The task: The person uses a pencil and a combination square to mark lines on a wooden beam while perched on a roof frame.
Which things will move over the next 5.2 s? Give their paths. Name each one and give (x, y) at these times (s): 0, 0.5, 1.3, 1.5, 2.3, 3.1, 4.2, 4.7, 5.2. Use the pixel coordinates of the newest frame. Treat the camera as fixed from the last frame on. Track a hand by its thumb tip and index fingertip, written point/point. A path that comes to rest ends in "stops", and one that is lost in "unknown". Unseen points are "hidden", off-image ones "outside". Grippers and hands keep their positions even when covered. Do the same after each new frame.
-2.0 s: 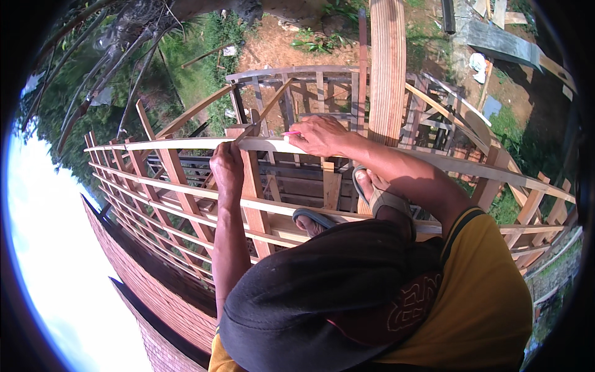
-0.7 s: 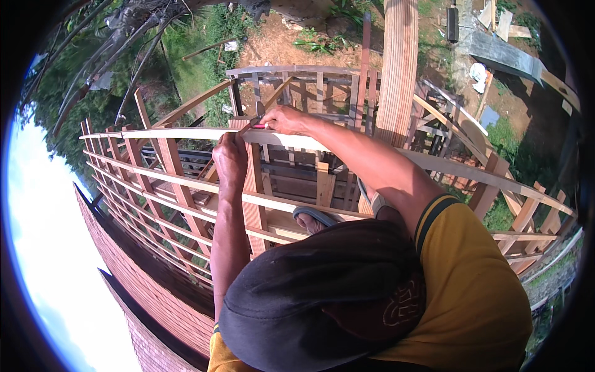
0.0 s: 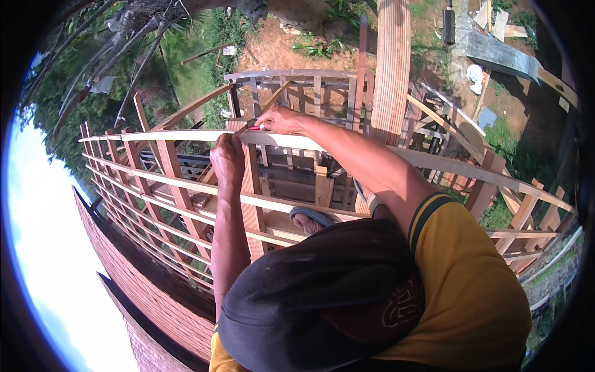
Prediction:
metal protractor square: (244, 128) (136, 154) (173, 284) (163, 238) (157, 118) (170, 112) (125, 163) (158, 129) (162, 129)
pink pencil: (256, 127) (282, 130) hidden hidden (426, 114) (335, 157) (284, 127) stops
left hand: (234, 134)/(234, 141) (128, 195)/(139, 183) (173, 301)/(176, 295) (159, 258)/(164, 253) (150, 124)/(154, 124) (172, 110)/(174, 114) (116, 176)/(120, 173) (151, 137)/(155, 133) (153, 134)/(157, 132)
right hand: (262, 126)/(253, 125) (291, 150)/(295, 131) (288, 136)/(299, 130) (292, 132)/(303, 126) (408, 114)/(423, 109) (322, 162)/(339, 145) (273, 129)/(285, 121) (273, 131)/(283, 123) (271, 135)/(286, 125)

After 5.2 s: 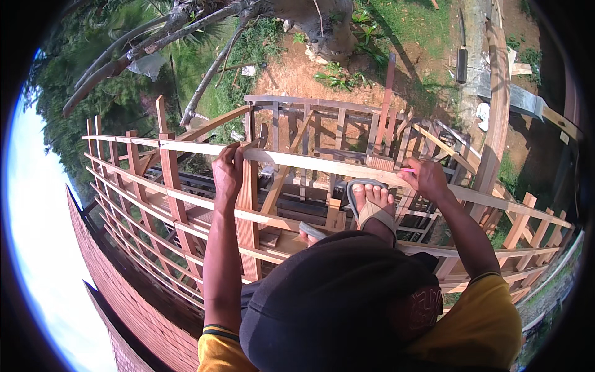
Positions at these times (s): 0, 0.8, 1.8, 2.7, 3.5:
metal protractor square: (251, 143) (249, 145) (248, 146) (249, 143) (219, 124)
pink pencil: (408, 170) (406, 171) (260, 149) (261, 148) (291, 152)
left hand: (238, 148)/(239, 145) (238, 147)/(239, 144) (238, 150)/(238, 146) (240, 147)/(240, 143) (191, 154)/(197, 144)
right hand: (398, 176)/(409, 167) (397, 175)/(405, 168) (274, 154)/(269, 152) (274, 148)/(262, 147) (287, 168)/(296, 151)

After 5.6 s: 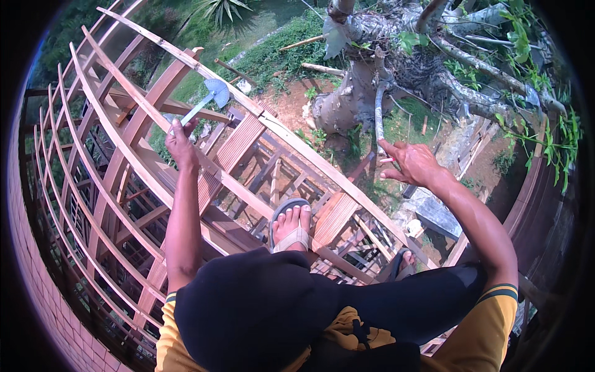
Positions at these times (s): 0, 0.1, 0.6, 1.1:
metal protractor square: (199, 106) (199, 106) (212, 111) (206, 113)
pink pencil: (386, 161) (380, 165) (367, 168) (378, 171)
left hand: (178, 120)/(190, 121) (174, 127)/(188, 126) (186, 132)/(198, 128) (185, 128)/(195, 123)
right hand: (383, 175)/(384, 142) (378, 173)/(377, 142) (377, 162)/(368, 134) (386, 181)/(366, 150)

